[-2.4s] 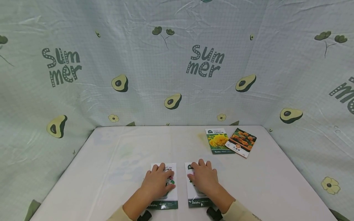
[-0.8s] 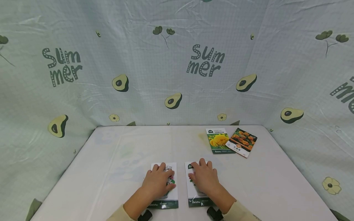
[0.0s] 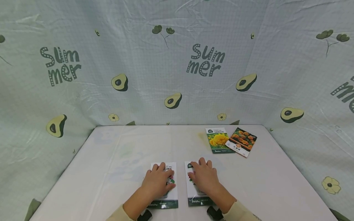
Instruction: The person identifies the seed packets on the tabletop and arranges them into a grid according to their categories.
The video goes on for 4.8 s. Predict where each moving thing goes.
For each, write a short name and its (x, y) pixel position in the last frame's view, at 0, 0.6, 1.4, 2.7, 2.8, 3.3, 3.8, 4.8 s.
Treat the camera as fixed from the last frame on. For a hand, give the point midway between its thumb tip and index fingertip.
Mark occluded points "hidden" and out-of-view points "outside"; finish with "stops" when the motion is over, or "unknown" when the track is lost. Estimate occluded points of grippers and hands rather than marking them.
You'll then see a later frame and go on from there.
right hand: (187, 169) (190, 167) (202, 155) (208, 135) stops

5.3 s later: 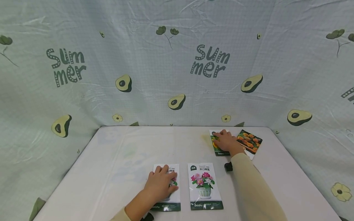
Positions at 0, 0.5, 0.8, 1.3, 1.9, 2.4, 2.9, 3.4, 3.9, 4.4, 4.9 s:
yellow flower seed packet: (223, 142) (223, 143) (222, 142) (220, 142) (219, 142) (218, 143) (216, 143) (215, 142) (215, 143) (213, 143) (211, 143)
right hand: (211, 137) (210, 137) (209, 137) (208, 137) (207, 137) (206, 137) (205, 137) (204, 137) (203, 137) stops

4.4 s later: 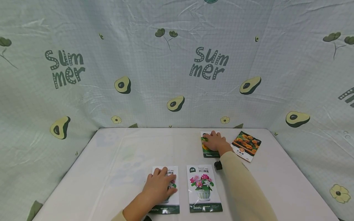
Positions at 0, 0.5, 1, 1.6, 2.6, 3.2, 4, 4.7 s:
yellow flower seed packet: (212, 144) (210, 144) (209, 144) (208, 144) (205, 144) (203, 144) (200, 144) (197, 145)
right hand: (201, 139) (199, 139) (198, 139) (197, 139) (194, 139) (192, 140) (189, 140) (186, 140)

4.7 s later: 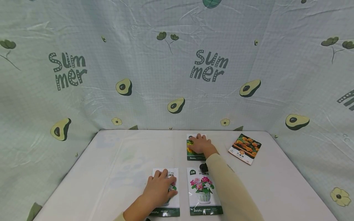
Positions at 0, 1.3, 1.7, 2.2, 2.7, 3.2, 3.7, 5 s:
yellow flower seed packet: (197, 147) (193, 147) (192, 147) (191, 147) (189, 148) (188, 148) (186, 149) (179, 149)
right hand: (187, 142) (182, 142) (181, 143) (181, 143) (179, 143) (177, 144) (175, 144) (170, 145)

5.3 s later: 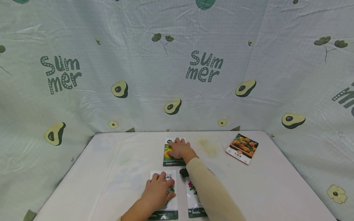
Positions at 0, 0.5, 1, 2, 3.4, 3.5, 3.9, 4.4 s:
yellow flower seed packet: (175, 152) (174, 152) (172, 152) (169, 152) (165, 152) stops
right hand: (165, 148) (163, 148) (162, 148) (159, 149) (156, 149) stops

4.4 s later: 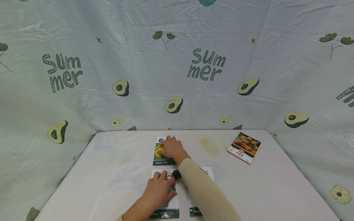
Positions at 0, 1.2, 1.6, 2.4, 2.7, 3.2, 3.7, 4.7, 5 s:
right hand: (157, 148) (165, 138) (170, 138) (190, 140) (201, 142) (222, 139) (234, 138) (237, 139) (237, 140)

